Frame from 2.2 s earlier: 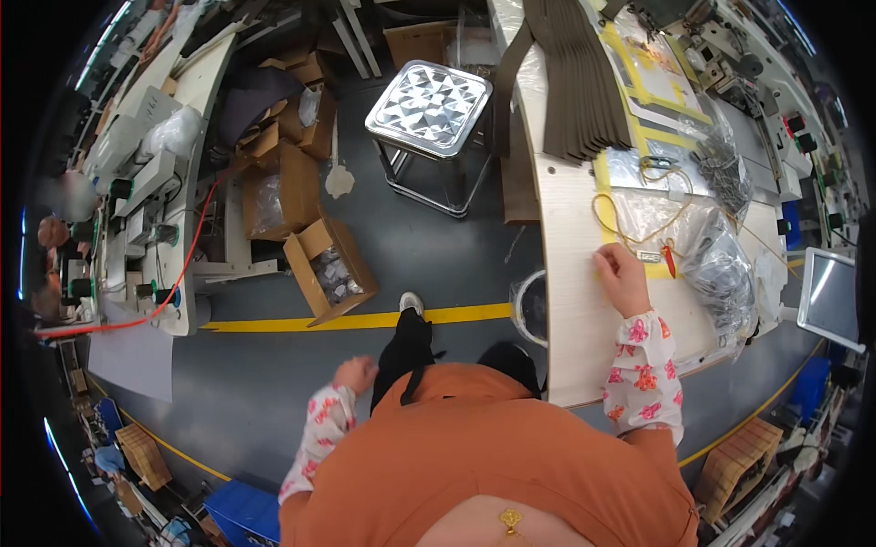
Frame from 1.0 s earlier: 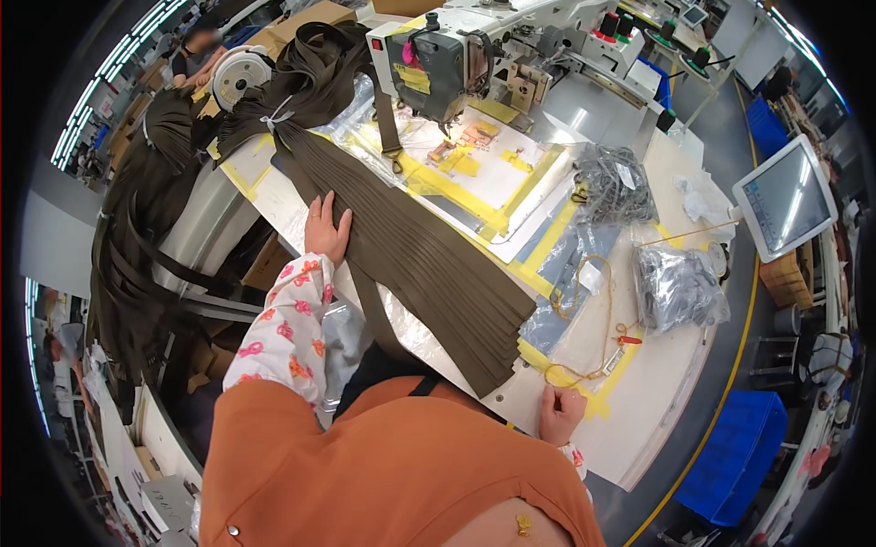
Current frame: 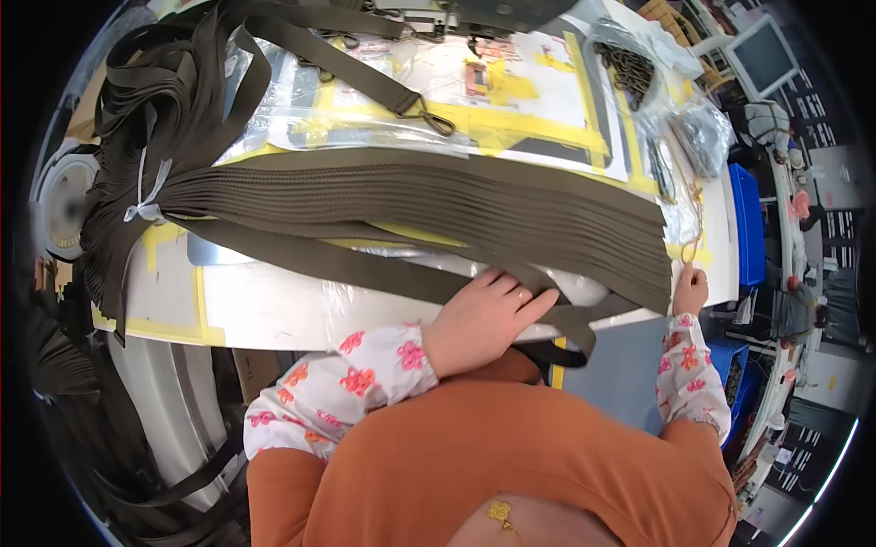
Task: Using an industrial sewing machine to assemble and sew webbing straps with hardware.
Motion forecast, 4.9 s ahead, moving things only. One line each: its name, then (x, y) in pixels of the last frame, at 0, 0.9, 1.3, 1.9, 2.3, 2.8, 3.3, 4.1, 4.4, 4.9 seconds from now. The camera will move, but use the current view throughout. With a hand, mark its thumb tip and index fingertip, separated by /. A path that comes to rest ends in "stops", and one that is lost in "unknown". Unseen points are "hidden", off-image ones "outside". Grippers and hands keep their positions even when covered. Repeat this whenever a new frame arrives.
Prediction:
tied bundle of olive webbing straps: (418, 198) (418, 198) (405, 190) (401, 194) (416, 209) (448, 203) (476, 209) (462, 236) stops
olive webbing strap with attached hook: (353, 74) (353, 74) (353, 74) (353, 74) (313, 21) (306, 6) stops
olive webbing strap: hidden hidden hidden hidden hidden hidden (481, 179) (397, 154) (412, 144) (328, 110)
left hand: (520, 316)/(553, 291) (557, 332)/(569, 313) (371, 213)/(380, 150) (324, 124)/(334, 71) (275, 35)/(298, 5) (375, 147)/(374, 138) (405, 163)/(392, 169) (401, 61)/(396, 54) (425, 72)/(422, 65) (483, 139)/(459, 145)
right hand: (688, 263)/(685, 276) (600, 310)/(609, 268) (501, 265)/(505, 175) (578, 213)/(566, 171) (574, 218)/(569, 171) (566, 228)/(573, 180) (561, 204)/(570, 190) (476, 185)/(482, 179) (482, 172)/(483, 169) (670, 417)/(615, 411)

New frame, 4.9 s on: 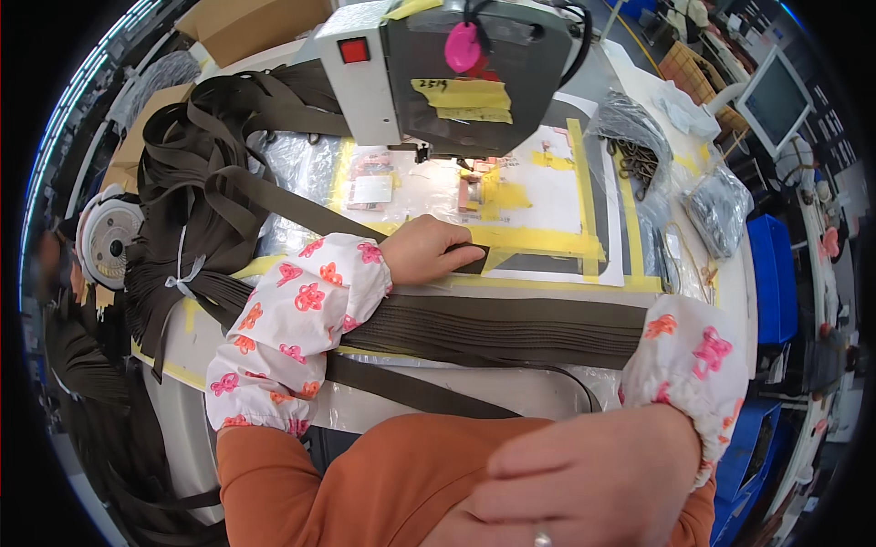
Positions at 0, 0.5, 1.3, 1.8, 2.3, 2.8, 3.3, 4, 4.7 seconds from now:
olive webbing strap: (335, 226) (334, 242) (340, 235) (343, 238) (340, 237) (355, 232) (357, 235) (346, 240) (345, 241)
metal snap hook: hidden (618, 149) (511, 214) (501, 233) (495, 247) (499, 230) (495, 272) (489, 282) (497, 283)
left hand: (475, 255)/(455, 257) (468, 266)/(453, 268) (467, 216)/(465, 221) (464, 225)/(472, 217) (462, 225)/(475, 214) (475, 238)/(483, 211) (468, 235)/(474, 232) (475, 246)/(469, 242) (467, 241)/(465, 236)
right hand: outside/(456, 539) (617, 178)/(613, 164) (518, 206)/(530, 211) (495, 235)/(511, 227) (482, 255)/(496, 242) (489, 229)/(491, 235) (489, 234)/(481, 260) (489, 234)/(483, 257) (486, 234)/(486, 241)

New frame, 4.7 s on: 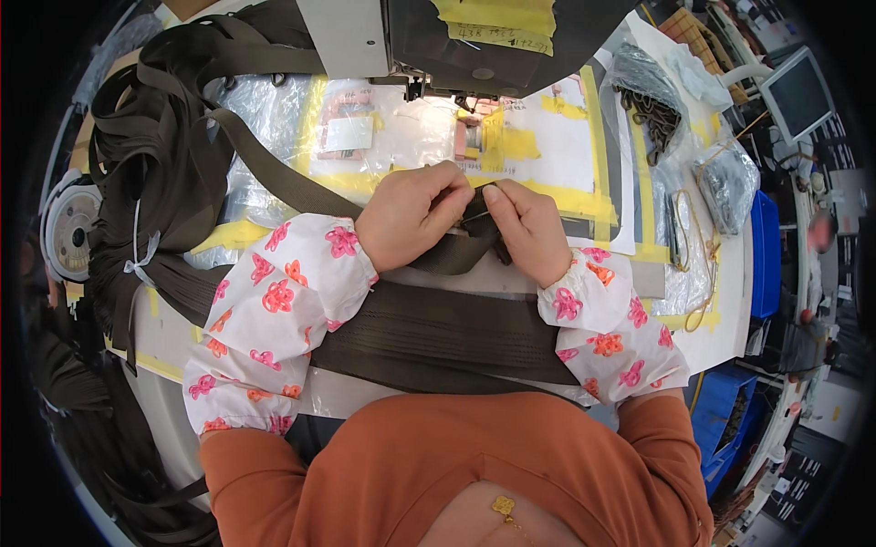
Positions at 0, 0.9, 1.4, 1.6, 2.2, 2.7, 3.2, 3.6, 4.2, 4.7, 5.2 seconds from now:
olive webbing strap: (315, 200) (368, 103) (387, 116) (396, 112) (371, 126) (341, 116) (328, 106) (321, 107) (316, 104) (319, 103) (310, 89)
metal snap hook: (498, 246) (515, 155) (516, 140) (513, 142) (488, 140) hidden hidden hidden hidden hidden hidden
left hand: (466, 197)/(463, 190) (454, 152)/(463, 133) (452, 161)/(471, 139) (453, 159)/(467, 138) (454, 164)/(461, 148) (441, 152)/(458, 138) (449, 154)/(463, 142) (444, 152)/(457, 142) (444, 144)/(449, 135) (441, 140)/(448, 133) (441, 118)/(444, 109)
right hand: (488, 188)/(485, 196) (492, 139)/(500, 128) (490, 148)/(500, 123) (491, 148)/(499, 123) (485, 156)/(481, 139) (493, 160)/(482, 140) (493, 160)/(486, 144) (493, 162)/(487, 149) (494, 157)/(486, 146) (495, 151)/(489, 145) (498, 133)/(485, 125)

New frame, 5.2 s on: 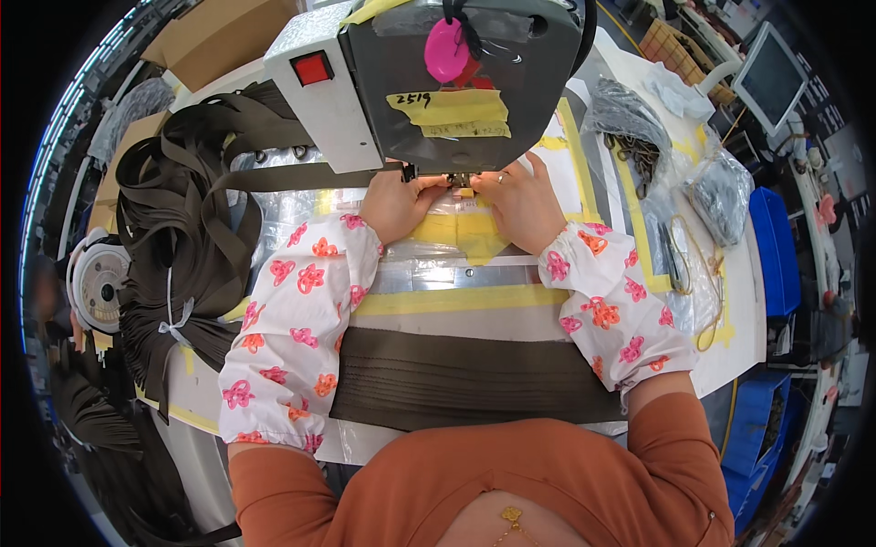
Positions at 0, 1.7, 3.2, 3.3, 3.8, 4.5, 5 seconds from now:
olive webbing strap: (322, 176) (315, 177) (314, 136) (309, 141) (326, 149) stops
metal snap hook: hidden hidden hidden (356, 183) (384, 200) stops
olive webbing strap: hidden hidden hidden hidden (434, 340) (410, 278) (329, 257)
left hand: (441, 188)/(443, 179) (436, 196)/(449, 190) (268, 114)/(265, 97) (333, 188)/(348, 163) (406, 354)/(404, 333) (324, 243)/(333, 241) (488, 302)/(486, 274)
right hand: (493, 195)/(482, 189) (492, 201)/(478, 191) (359, 203)/(354, 192) (377, 229)/(366, 206) (477, 362)/(477, 332) (490, 316)/(493, 307) (504, 281)/(506, 296)

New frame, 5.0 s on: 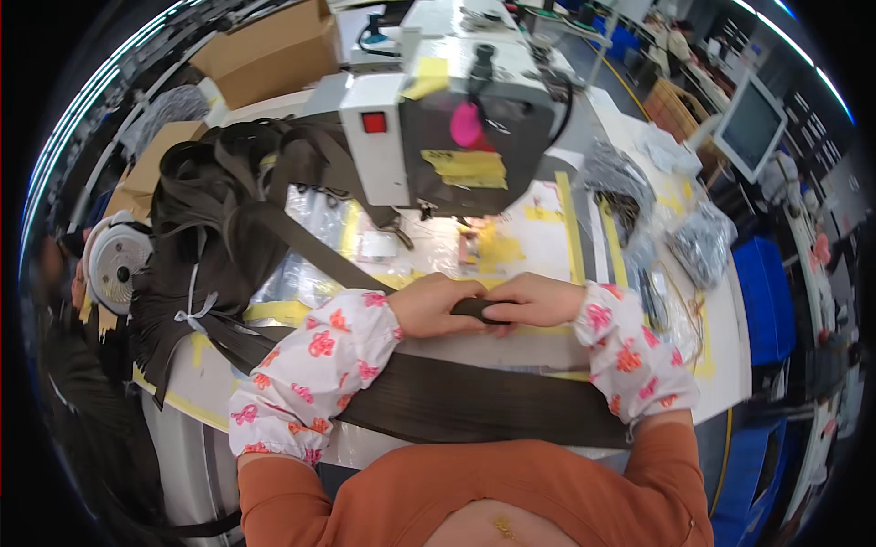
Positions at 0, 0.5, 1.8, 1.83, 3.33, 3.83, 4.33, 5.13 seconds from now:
olive webbing strap: (349, 276) (344, 258) (338, 263) (339, 263) (360, 268) (364, 266) (364, 266) (374, 214)
metal snap hook: hidden hidden (478, 283) (480, 284) (492, 307) (486, 307) (488, 311) (495, 270)
left hand: (482, 328)/(481, 306) (487, 294)/(480, 295) (462, 269)/(455, 264) (461, 272)/(454, 267) (461, 283)/(463, 268) (466, 279)/(462, 278) (465, 278)/(460, 273) (458, 263)/(462, 249)
right hand: (497, 311)/(498, 326) (602, 192)/(607, 189) (474, 283)/(475, 277) (476, 284)/(476, 275) (480, 270)/(474, 294) (478, 272)/(475, 292) (477, 272)/(480, 277) (502, 235)/(484, 247)

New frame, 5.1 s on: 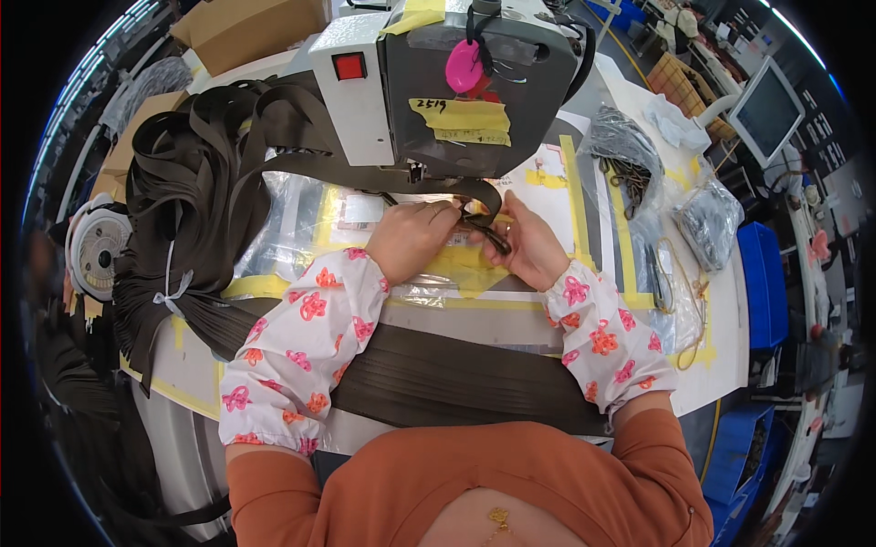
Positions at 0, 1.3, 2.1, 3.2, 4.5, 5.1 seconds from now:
olive webbing strap: (359, 176) (378, 186) (360, 183) (328, 179) (325, 166) (341, 180)
left hand: (452, 230)/(457, 214) (454, 235)/(463, 221) (442, 223)/(460, 210) (442, 219)/(449, 211) (433, 198)/(437, 193) (439, 228)/(449, 220)
right hand: (501, 201)/(481, 213) (477, 231)/(475, 216) (488, 232)/(477, 212) (480, 230)/(474, 217) (478, 215)/(469, 196) (483, 235)/(476, 217)

